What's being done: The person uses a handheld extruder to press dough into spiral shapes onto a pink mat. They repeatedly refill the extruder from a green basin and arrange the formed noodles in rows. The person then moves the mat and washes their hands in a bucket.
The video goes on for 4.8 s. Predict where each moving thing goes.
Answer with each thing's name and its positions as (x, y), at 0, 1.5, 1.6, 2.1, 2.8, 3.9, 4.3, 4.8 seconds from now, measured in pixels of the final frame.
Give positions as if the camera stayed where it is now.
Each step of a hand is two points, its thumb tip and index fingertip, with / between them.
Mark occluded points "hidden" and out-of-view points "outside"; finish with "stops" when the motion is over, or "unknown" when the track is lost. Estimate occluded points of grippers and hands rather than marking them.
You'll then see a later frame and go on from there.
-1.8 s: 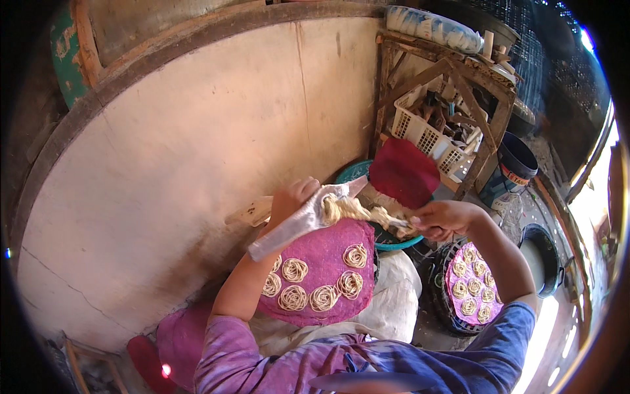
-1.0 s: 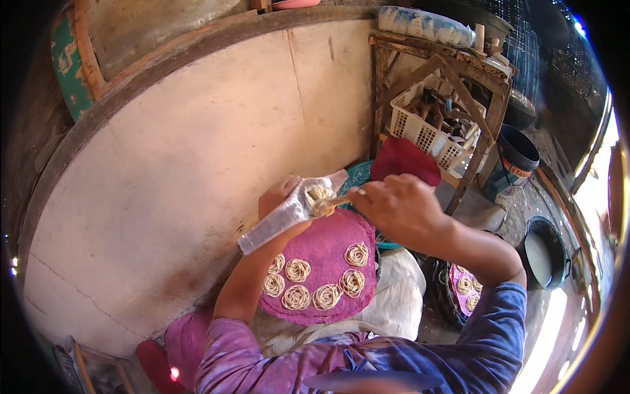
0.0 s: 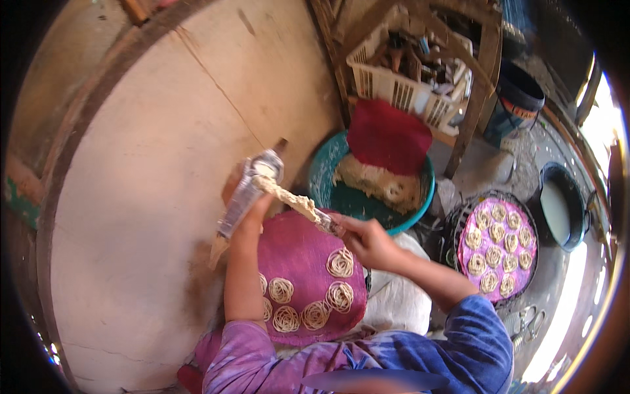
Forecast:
metal extruder barrel with flat handles and brass tube: (258, 177) (129, 273) (130, 272) (135, 266) (275, 284) (304, 266) (295, 277) (307, 276)
wooden T-shaped extruder plunger: (219, 248) (219, 248) (219, 248) (219, 248) (326, 291) (292, 256) (277, 270) (286, 272)
narrow metal dough spatula: (307, 210) (395, 215) (396, 217) hidden hidden hidden hidden hidden
left hand: (270, 179)/(255, 169) (143, 273)/(139, 272) (144, 272)/(139, 270) (154, 262)/(146, 262) (290, 291)/(279, 273) (221, 224)/(240, 214) (216, 238)/(228, 235) (228, 234)/(243, 236)
right hand: (345, 229)/(334, 211) (407, 210)/(409, 212) (409, 210)/(411, 212) (422, 185)/(422, 182) (357, 281)/(351, 235) (336, 241)/(341, 264) (317, 259)/(330, 271) (337, 259)/(355, 276)

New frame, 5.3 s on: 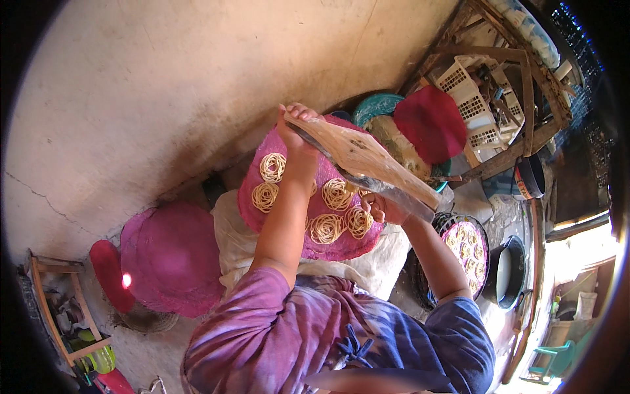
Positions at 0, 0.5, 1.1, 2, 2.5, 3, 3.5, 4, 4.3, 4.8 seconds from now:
metal extruder barrel with flat handles and brass tube: (362, 180) (358, 146) (366, 141) (364, 147) (355, 146) (345, 146) (334, 146) (326, 139) (334, 151) (332, 145)
wooden T-shaped extruder plunger: (360, 156) (373, 128) (374, 122) (361, 125) (340, 121) (344, 128) (337, 126) (329, 118) (337, 131) (324, 122)
left hand: (282, 104)/(286, 111) (283, 64)/(306, 74) (295, 68)/(313, 74) (275, 80)/(284, 90) (220, 54)/(230, 74) (220, 59)/(234, 79) (251, 78)/(273, 85) (247, 78)/(262, 83) (261, 89)/(271, 97) (243, 97)/(250, 106)
right hand: (386, 172)/(355, 184) (415, 141)/(386, 161) (406, 133)/(406, 169) (366, 174)/(354, 165) (363, 148)/(360, 137) (368, 165)/(365, 147) (367, 126)/(357, 156) (363, 120)/(373, 153) (372, 132)/(374, 164) (340, 153)/(329, 160)

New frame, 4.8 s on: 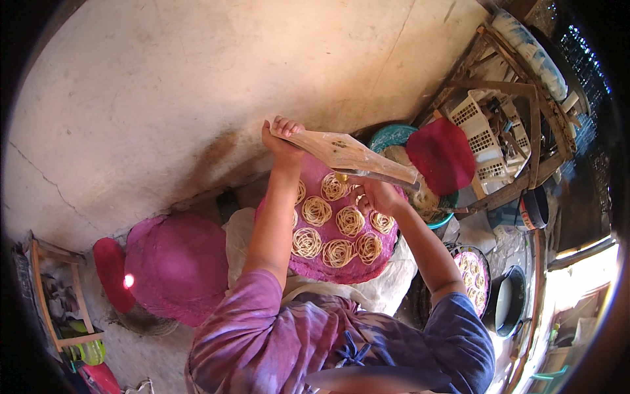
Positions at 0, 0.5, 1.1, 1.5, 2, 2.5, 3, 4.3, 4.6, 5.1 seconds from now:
metal extruder barrel with flat handles and brass tube: (348, 173) (324, 163) hidden hidden hidden (196, 171) (197, 244) stops
wooden T-shaped extruder plunger: (343, 152) (328, 146) (314, 141) (321, 145) (315, 140) (213, 193) (214, 236) stops
left hand: (267, 119)/(273, 129) (248, 108)/(261, 115) (234, 107)/(243, 117) (250, 115)/(254, 124) (239, 123)/(243, 135) (85, 205)/(108, 215) (145, 205)/(169, 222) (142, 203)/(163, 219) stops
right hand: (355, 181)/(343, 188) (349, 143)/(361, 173) (343, 141)/(357, 165) (378, 119)/(349, 152) (337, 139)/(319, 160) (361, 144)/(353, 129) (395, 184)/(385, 182) (370, 203)/(360, 196) (374, 215)/(365, 209) (345, 226)/(342, 219)

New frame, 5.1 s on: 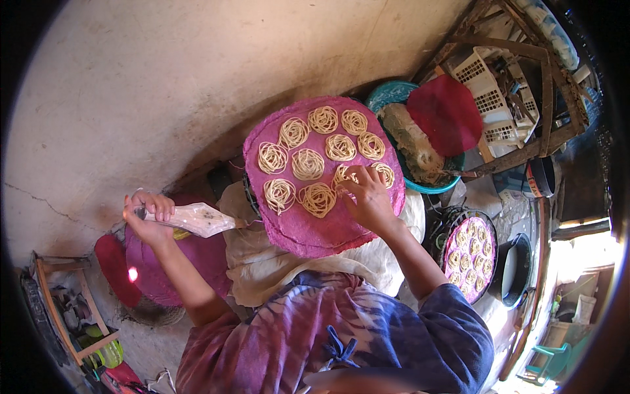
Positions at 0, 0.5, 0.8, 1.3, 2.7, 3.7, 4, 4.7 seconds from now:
metal extruder barrel with flat handles and brass tube: (182, 230) (180, 231) (181, 231) (231, 246) (339, 124) (413, 64) (394, 77) (450, 124)
wooden T-shaped extruder plunger: (203, 219) (202, 220) (202, 221) (255, 266) (501, 177) hidden hidden (492, 96)
left hand: (123, 197)/(147, 211) (123, 203)/(147, 214) (124, 201)/(147, 214) (98, 230)/(133, 267) (351, 133)/(352, 125) (422, 84)/(428, 61) (398, 90)/(403, 49) (451, 120)/(452, 115)
right hand: (345, 196)/(341, 187) (350, 187)/(347, 181) (366, 199)/(354, 191) (311, 287)/(301, 245) (531, 118)/(531, 109) (433, 158)/(433, 157) (400, 147)/(403, 145) (506, 189)/(492, 192)

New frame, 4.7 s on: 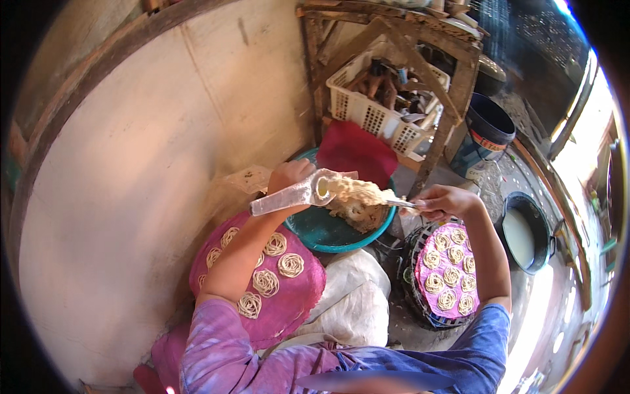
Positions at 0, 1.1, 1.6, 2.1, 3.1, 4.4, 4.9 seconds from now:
metal extruder barrel with flat handles and brass tube: (317, 188) (324, 136) (243, 118) (224, 222) (252, 295) (298, 282) (291, 275)
wooden T-shaped extruder plunger: (251, 180) (251, 180) (251, 180) (321, 270) (239, 273) (278, 282) (282, 261)
narrow metal dough spatula: (384, 200) (354, 164) hidden hidden hidden hidden hidden
left hand: (318, 183)/(312, 180) (336, 138)/(327, 127) (271, 126)/(267, 121) (251, 218)/(245, 207) (148, 225)/(190, 188) (225, 228)/(240, 228) (205, 232)/(213, 235)
right hand: (415, 205)/(406, 215) (370, 192)/(368, 178) (374, 209)/(374, 205) (361, 238)/(316, 253) (342, 261)/(325, 302) (343, 264)/(342, 284) (316, 286)/(313, 284)

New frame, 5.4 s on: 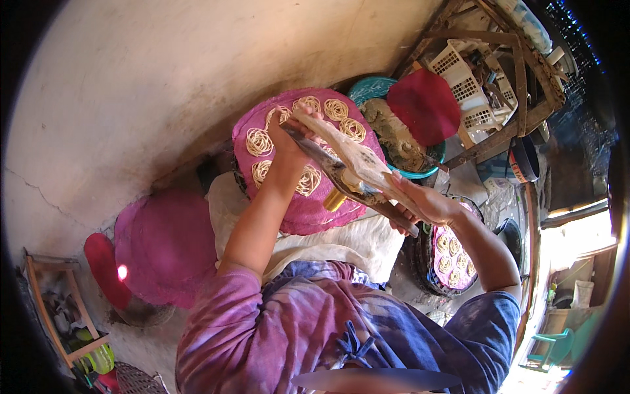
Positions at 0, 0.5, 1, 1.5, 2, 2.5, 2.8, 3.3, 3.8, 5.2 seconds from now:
metal extruder barrel with flat handles and brass tube: (346, 185) (340, 176) (348, 195) (335, 185) (297, 189) (283, 191) (302, 202) (308, 192) (149, 236) (183, 280)
wooden T-shaped extruder plunger: (360, 162) (357, 159) (359, 173) (336, 157) (303, 171) (288, 168) (308, 182) (304, 167) (168, 224) hidden
left hand: (278, 98)/(301, 105) (267, 95)/(284, 100) (279, 109)/(284, 118) (243, 100)/(246, 108) (212, 125)/(229, 124) (196, 118)/(208, 121) (221, 130)/(231, 135) (213, 129)/(215, 139) (74, 206)/(99, 212) (205, 207)/(206, 207)
right hand: (396, 176)/(380, 205) (396, 170)/(385, 201) (411, 167)/(370, 197) (358, 196)/(342, 192) (335, 174)/(335, 206) (332, 171)/(345, 207) (351, 183)/(363, 218) (331, 179)/(307, 193) (345, 169)/(336, 143) (395, 278)/(399, 278)

